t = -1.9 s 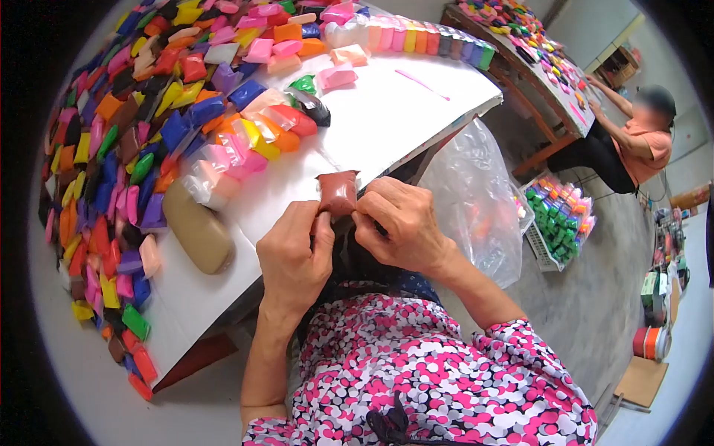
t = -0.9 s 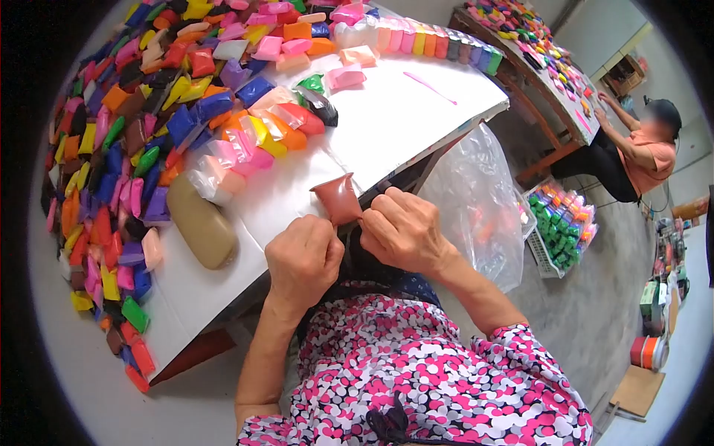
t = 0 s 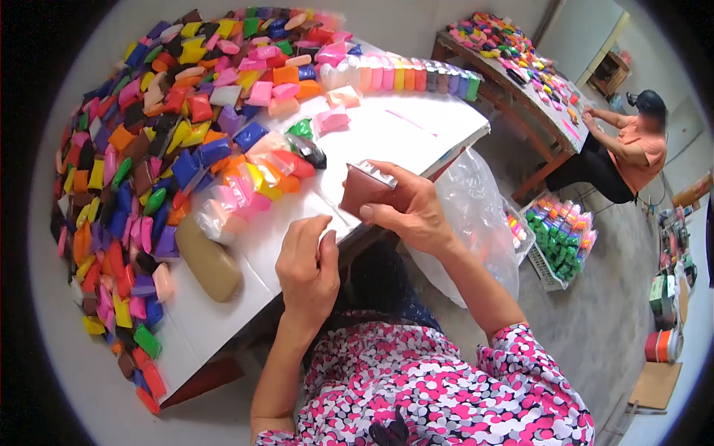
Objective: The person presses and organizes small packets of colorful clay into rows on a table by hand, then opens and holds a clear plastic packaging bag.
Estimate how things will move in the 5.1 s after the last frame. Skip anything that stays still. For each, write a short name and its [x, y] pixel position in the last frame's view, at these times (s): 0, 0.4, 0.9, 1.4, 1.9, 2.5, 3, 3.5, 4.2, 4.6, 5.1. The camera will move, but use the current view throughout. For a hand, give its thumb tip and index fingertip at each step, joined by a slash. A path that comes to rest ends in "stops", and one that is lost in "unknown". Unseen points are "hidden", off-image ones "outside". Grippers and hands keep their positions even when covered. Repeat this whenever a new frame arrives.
brown clay packet: [365, 191] [362, 143] [356, 158] [357, 152] [326, 134] [321, 141] [320, 142] [327, 144] stops
purple clay packet: [231, 119] [231, 119] [231, 119] [231, 119] [231, 119] [231, 119] [231, 119] [231, 119] [253, 149] [285, 190] [369, 247]
left hand: [327, 237]/[328, 225] [271, 275]/[278, 261] [318, 259]/[323, 250] [286, 264]/[292, 255] [310, 155]/[308, 115] [310, 162]/[307, 120] [293, 157]/[291, 111] [183, 231]/[184, 201] [267, 306]/[279, 288] [262, 266]/[240, 214] [337, 255]/[347, 241]
right hand: [364, 210]/[356, 166] [356, 138]/[354, 129] [360, 149]/[343, 138] [344, 170]/[348, 133] [332, 155]/[321, 122] [331, 162]/[320, 131] [337, 162]/[325, 131] [369, 143]/[347, 113] [227, 121]/[230, 109] [308, 193]/[328, 194] [380, 223]/[376, 248]

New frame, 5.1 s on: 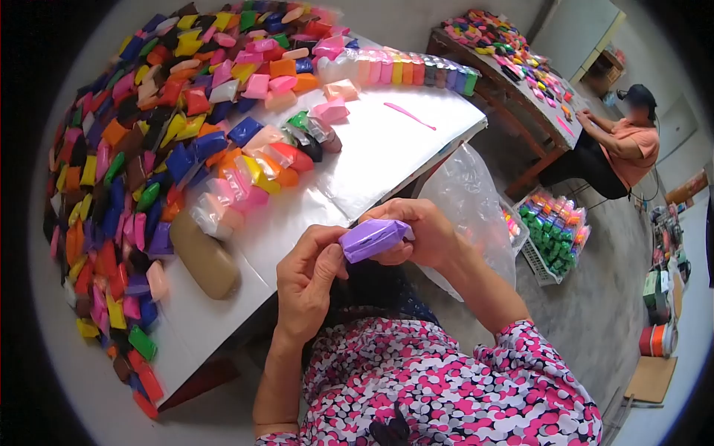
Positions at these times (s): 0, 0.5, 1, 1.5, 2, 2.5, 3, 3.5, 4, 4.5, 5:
purple clay packet: [373, 239] [377, 240] [353, 232] [347, 229] [351, 231] [356, 249] [371, 261] [367, 259] [364, 245] [356, 235] [351, 232]
left hand: [341, 247]/[351, 233] [356, 257]/[360, 259] [349, 249]/[341, 258] [343, 249]/[335, 258] [339, 253]/[334, 255] [337, 275]/[338, 267] [348, 282]/[349, 276] [341, 280]/[342, 272] [341, 266]/[342, 262] [345, 257]/[345, 254] [340, 257]/[341, 254]
right hand: [383, 215]/[380, 240] [376, 217]/[378, 242] [378, 248]/[390, 233] [369, 249]/[379, 244] [368, 255]/[380, 253] [403, 243]/[411, 236] [351, 237]/[357, 235] [371, 233]/[379, 238] [391, 224]/[401, 219] [376, 259]/[388, 256] [375, 251]/[389, 254]

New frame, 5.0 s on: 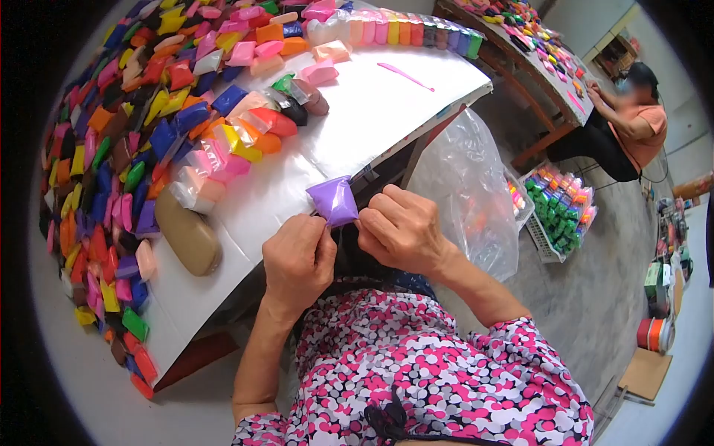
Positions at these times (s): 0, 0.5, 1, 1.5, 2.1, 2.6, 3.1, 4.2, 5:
purple clay packet: [334, 201] [352, 173] [331, 79] [325, 81] stops
blue clay packet: [192, 117] [192, 117] [192, 117] [192, 117] [192, 117] [192, 117] [192, 117] [252, 135] [328, 193]
left hand: [323, 228]/[323, 225] [336, 216]/[336, 209] [279, 89]/[273, 48] [317, 107]/[315, 61] [297, 109]/[297, 56] [300, 249]/[301, 224] [288, 235]/[289, 212] [273, 225]/[255, 188] [309, 211]/[306, 216]
right hand: [361, 221]/[376, 225] [344, 197]/[359, 170] [342, 88]/[326, 68] [339, 93]/[313, 70] [345, 104]/[325, 64] [368, 110]/[344, 72] [322, 46]/[304, 34] [253, 143]/[266, 87] [342, 194]/[345, 175]

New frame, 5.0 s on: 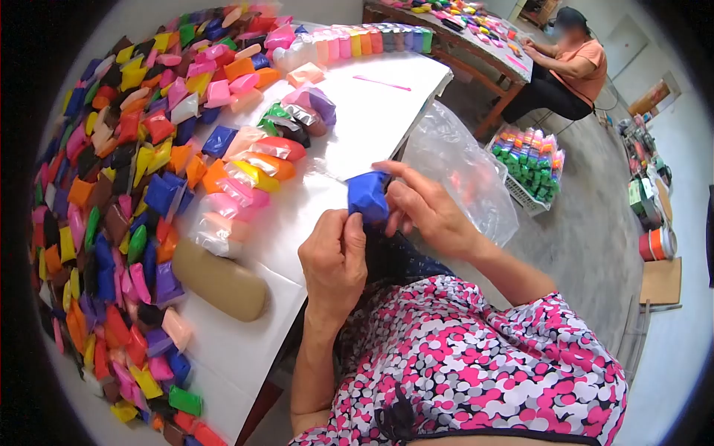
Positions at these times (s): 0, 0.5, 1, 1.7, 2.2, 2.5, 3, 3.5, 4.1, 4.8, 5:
blue clay packet: [368, 196] [369, 205] [376, 208] [383, 201] [383, 204] [385, 198] [391, 198] [377, 200] [372, 210] [371, 216] [377, 220]
left hand: [356, 217]/[352, 223] [367, 218]/[355, 233] [362, 216]/[356, 233] [366, 220]/[360, 235] [377, 218]/[370, 230] [386, 217]/[376, 220] [392, 223]/[380, 219] [370, 230]/[369, 232] [370, 236]/[368, 242] [374, 218]/[374, 216] [376, 218]/[377, 213]
right hand: [387, 192]/[376, 178] [392, 212]/[404, 207] [397, 209]/[412, 208] [395, 224]/[406, 210] [391, 216]/[403, 210] [392, 223]/[405, 216] [401, 223]/[407, 211] [403, 221]/[411, 210] [396, 223]/[403, 217] [402, 225]/[401, 217] [401, 232]/[402, 212]

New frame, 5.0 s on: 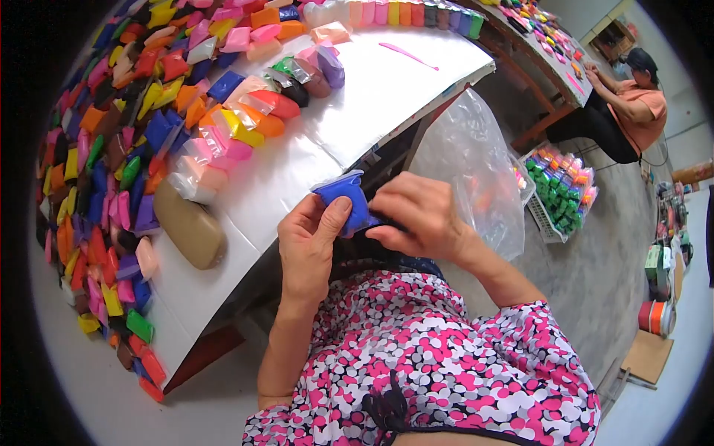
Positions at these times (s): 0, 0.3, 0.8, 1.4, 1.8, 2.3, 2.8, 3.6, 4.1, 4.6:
blue clay packet: [345, 201] [356, 203] [368, 194] [374, 172] [362, 165] [354, 166] [353, 153] [372, 51] [345, 58] [343, 57]
left hand: [343, 199]/[351, 193] [356, 198]/[361, 190] [363, 184]/[371, 181] [364, 198]/[355, 195] [346, 186]/[342, 189] [340, 192]/[334, 196] [334, 183]/[332, 172] [329, 126]/[333, 113] [319, 94]/[323, 79] [220, 79]/[225, 62]
right hand: [371, 221]/[377, 200] [358, 210]/[362, 200] [370, 182]/[367, 181] [376, 147]/[372, 167] [379, 191]/[401, 179] [378, 187]/[393, 183] [392, 158]/[390, 162] [365, 68]/[364, 24] [350, 78]/[340, 27] [357, 77]/[345, 36]

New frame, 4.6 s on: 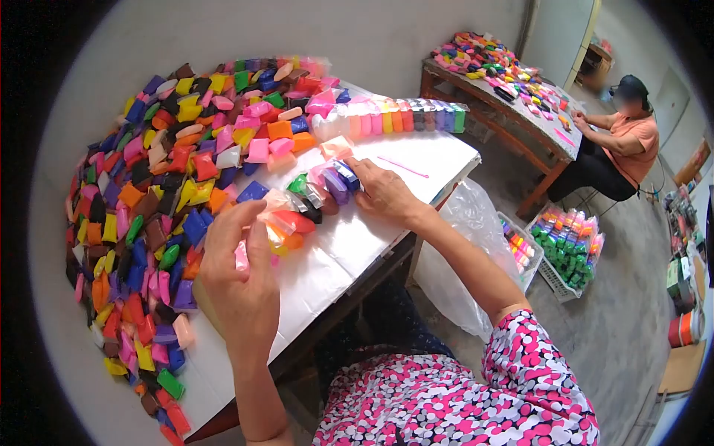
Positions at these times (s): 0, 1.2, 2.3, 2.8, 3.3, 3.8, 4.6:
left hand: [258, 226]/[259, 209] [278, 155]/[292, 136] [179, 246]/[179, 215] [203, 307]/[196, 273] [227, 292]/[222, 255] [236, 280]/[232, 244] [261, 265]/[267, 217]

